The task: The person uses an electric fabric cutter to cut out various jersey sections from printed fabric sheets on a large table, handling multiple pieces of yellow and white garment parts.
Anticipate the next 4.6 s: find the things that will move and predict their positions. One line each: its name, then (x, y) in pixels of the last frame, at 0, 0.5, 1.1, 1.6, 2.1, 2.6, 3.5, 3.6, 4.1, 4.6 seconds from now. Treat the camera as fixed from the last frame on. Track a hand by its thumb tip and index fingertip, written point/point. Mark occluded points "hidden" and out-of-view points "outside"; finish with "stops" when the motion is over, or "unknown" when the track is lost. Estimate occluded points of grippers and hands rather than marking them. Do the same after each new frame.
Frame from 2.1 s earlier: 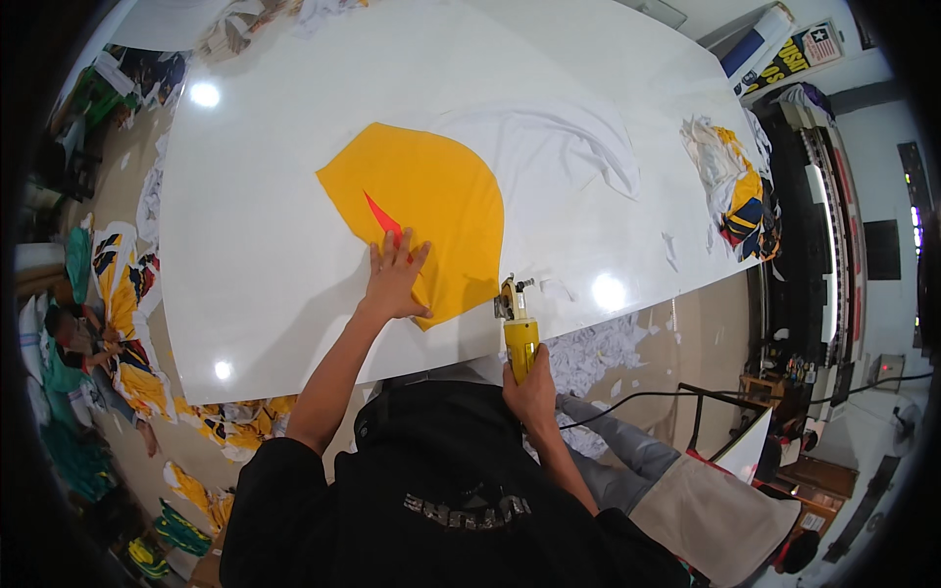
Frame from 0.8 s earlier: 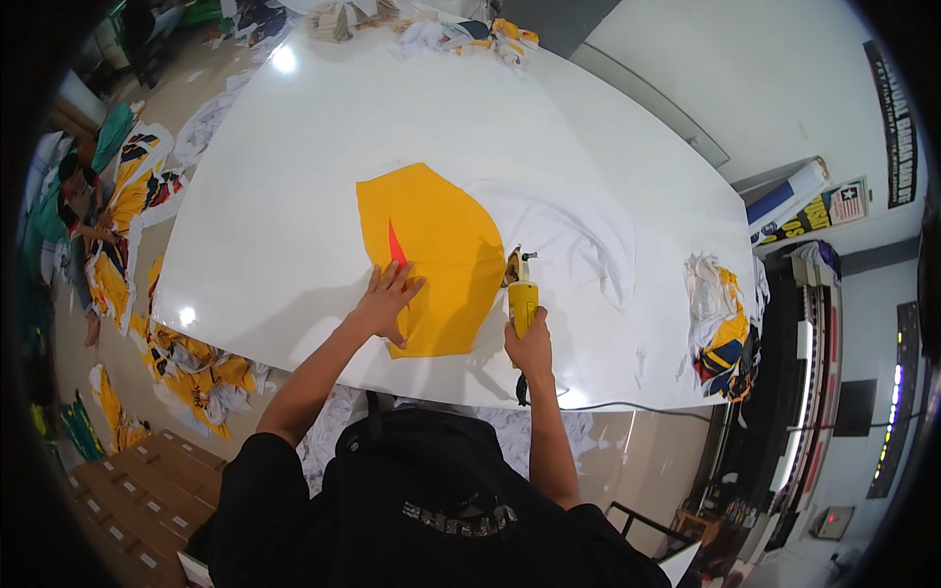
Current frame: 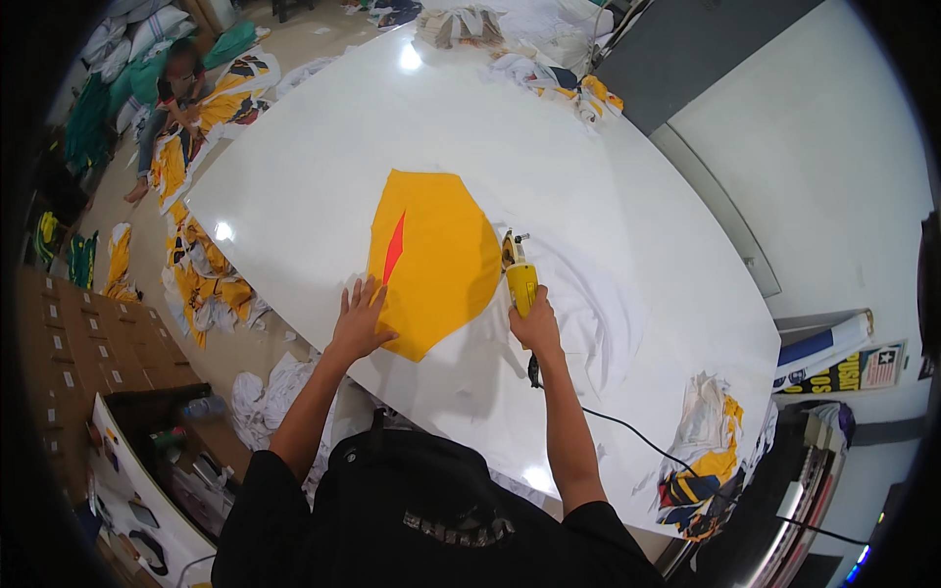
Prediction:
yellow electric fabric cutter: (519, 276) (530, 230) (513, 204) (502, 172) (521, 159) (564, 290) (492, 303) (491, 299) (482, 261) (477, 240)
yellow sleeve piece with red mark: (432, 262) (448, 243) (444, 242) (446, 227) (446, 221) (409, 255) (410, 261) stops
left hand: (394, 338)/(381, 288) (405, 321)/(380, 289) (402, 318)/(372, 286) (401, 295)/(371, 267) (476, 206)/(435, 175) (391, 291)/(416, 223) unknown
right hand: (514, 309)/(536, 293) (532, 262)/(549, 243) (521, 230)/(534, 209) (507, 194)/(521, 176) (520, 179)/(537, 169) (557, 316)/(580, 299) (487, 333)/(511, 307) (485, 330)/(510, 305) (475, 290)/(499, 269) (465, 267)/(488, 253)

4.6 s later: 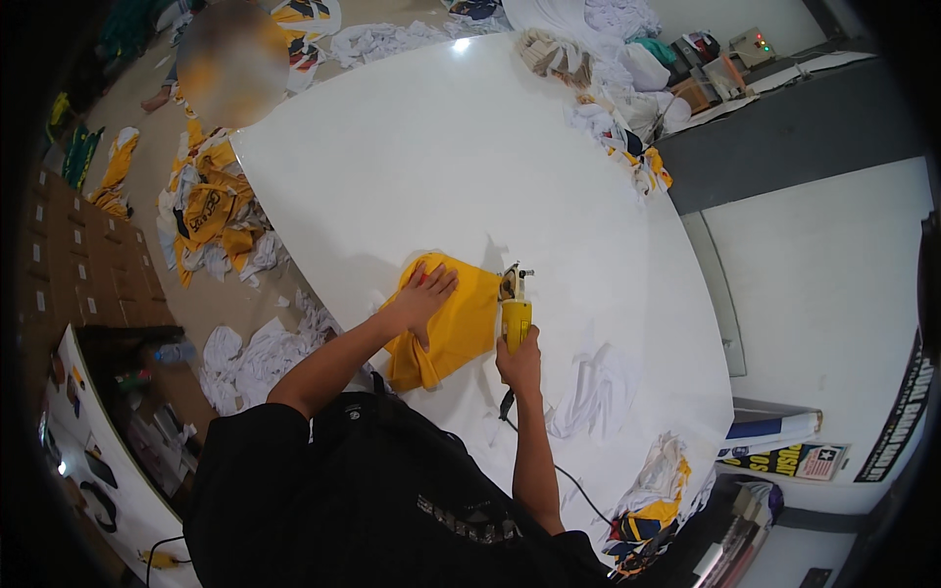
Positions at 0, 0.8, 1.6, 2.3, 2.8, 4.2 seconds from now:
yellow electric fabric cutter: (515, 312) (522, 330) (574, 482) (612, 483) stops
yellow sleeve piece with red mark: (445, 320) (357, 303) hidden hidden hidden hidden
white fabric offcut: (591, 394) (591, 394) (591, 394) (455, 445) (429, 402) (429, 402)
printed sheet with yellow jersey front panel: (654, 492) (654, 492) (654, 492) (654, 492) (664, 496) (568, 293)
left hand: (420, 349)/(454, 280) (344, 279)/(345, 279) (534, 315)/(542, 285) (454, 416)/(443, 401) (500, 417)/(497, 408) (487, 39)/(462, 35)
right hand: (502, 340)/(525, 331) (513, 346)/(537, 346) (551, 480)/(551, 487) (595, 490)/(594, 490) (675, 485)/(672, 485) (645, 401)/(660, 391)

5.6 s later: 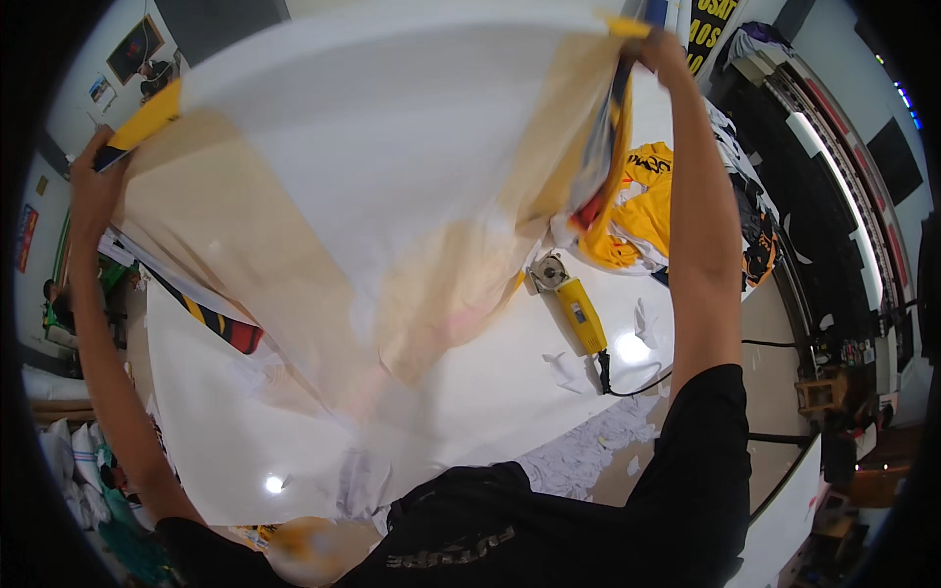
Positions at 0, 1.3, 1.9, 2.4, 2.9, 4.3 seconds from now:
yellow electric fabric cutter: (575, 306) (575, 306) (575, 306) (575, 316) (463, 359) (415, 502)
white fabric offcut: (363, 481) (363, 481) (363, 481) (363, 481) (363, 481) (390, 499)
printed sheet with yellow jersey front panel: (375, 206) (182, 185) (280, 317) (270, 353) (266, 358) (277, 401)
right hand: (634, 38)/(636, 39) outside (601, 238)/(608, 210) (579, 317)/(591, 321) (482, 361)/(497, 351) (457, 512)/(480, 498)

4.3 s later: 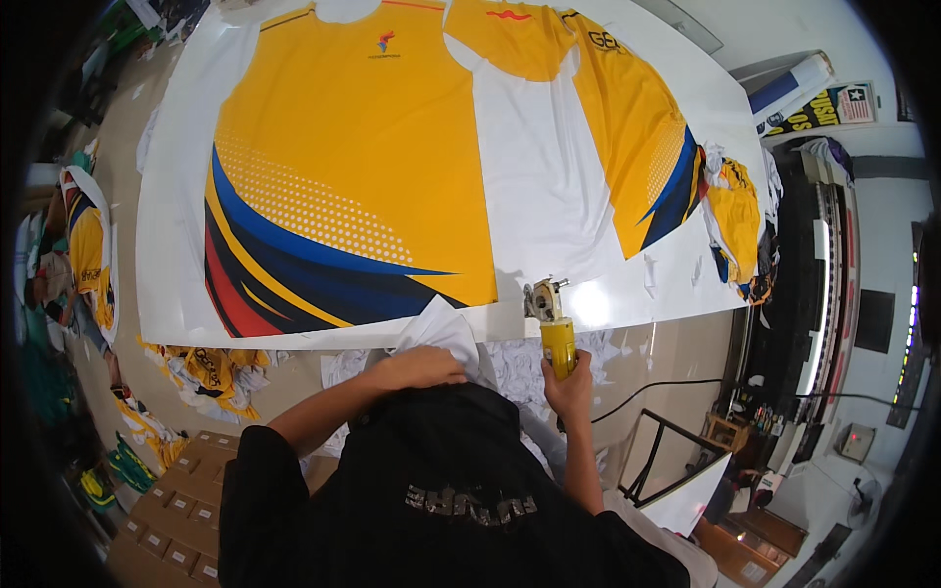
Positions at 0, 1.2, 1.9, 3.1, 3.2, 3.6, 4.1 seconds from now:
yellow electric fabric cutter: (556, 334) (518, 328) (507, 233) (490, 80) (490, 72) (511, 85) (502, 72)
printed sheet with yellow jersey front panel: (360, 176) (354, 182) (348, 173) (346, 152) (346, 150) (347, 152) (353, 154)
left hand: (456, 388)/(451, 378) (409, 320)/(377, 258) (412, 318)/(379, 259) unknown
right hand: (545, 364)/(572, 354) (509, 357)/(536, 344) (503, 268)/(529, 256) (487, 110)/(515, 101) (488, 101)/(516, 92) (519, 116)/(536, 96) (516, 104)/(525, 79)

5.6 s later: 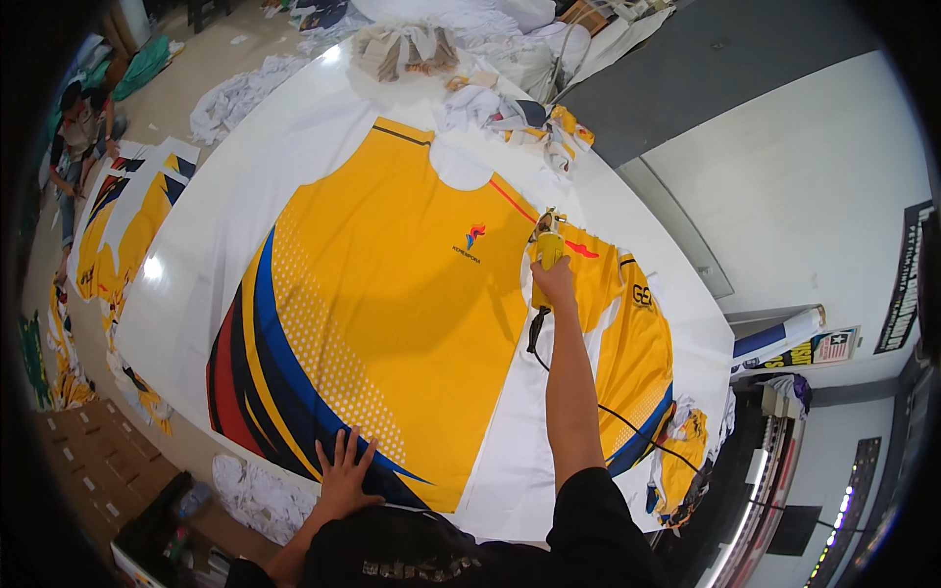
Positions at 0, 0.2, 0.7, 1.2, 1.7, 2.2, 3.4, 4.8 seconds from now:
yellow electric fabric cutter: (548, 244) (552, 235) (560, 219) (545, 379) (483, 468) (451, 477) (455, 380) (422, 364)
printed sheet with yellow jersey front panel: (385, 320) (388, 318) (389, 314) (349, 323) (327, 333) (302, 348) (307, 350) (288, 377)
left hand: (382, 503)/(374, 443) (382, 504)/(374, 444) (400, 477)/(373, 421) (245, 433)/(219, 374) (308, 441)/(297, 370) (293, 451)/(287, 380) (302, 458)/(289, 387) (322, 474)/(330, 421)
right hand: (531, 263)/(560, 261) (535, 251)/(566, 251) (548, 234)/(573, 235) (533, 399)/(555, 389) (475, 491)/(501, 477) (442, 500)/(465, 488) (445, 410)/(472, 397) (418, 397)/(442, 379)

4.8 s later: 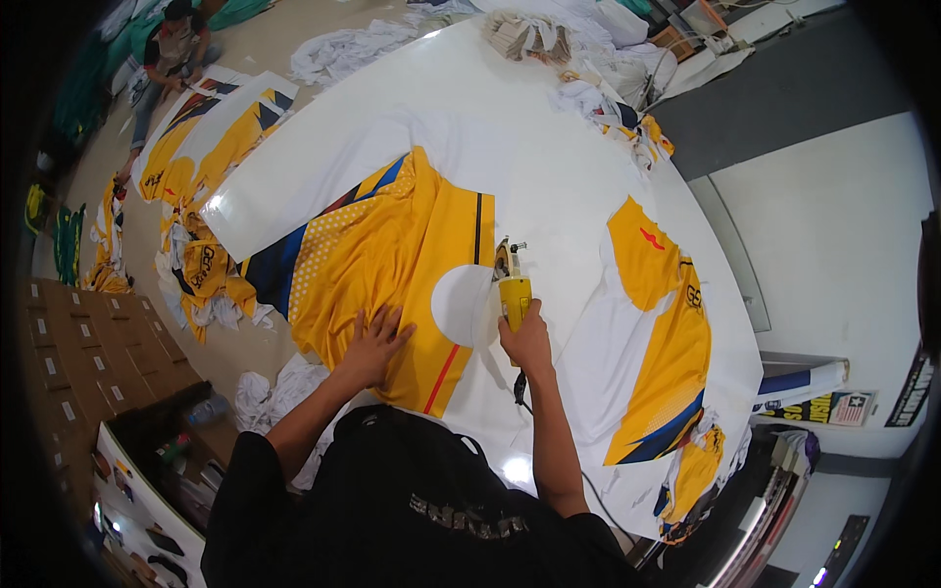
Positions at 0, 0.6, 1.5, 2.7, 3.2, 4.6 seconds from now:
yellow electric fabric cutter: (513, 291) (516, 220) (520, 199) (503, 476) (517, 449) (531, 407)
printed sheet with yellow jersey front panel: (382, 279) (387, 278) (396, 254) (492, 284) stops
left hand: (382, 383)/(412, 328) (386, 385)/(413, 331) (411, 198)/(390, 173) (394, 370)/(402, 312) stops
right hand: (503, 320)/(527, 310) (508, 245)/(532, 237) (510, 212)/(519, 209) (489, 491)/(516, 484) (500, 467)/(526, 460) (522, 431)/(544, 415)

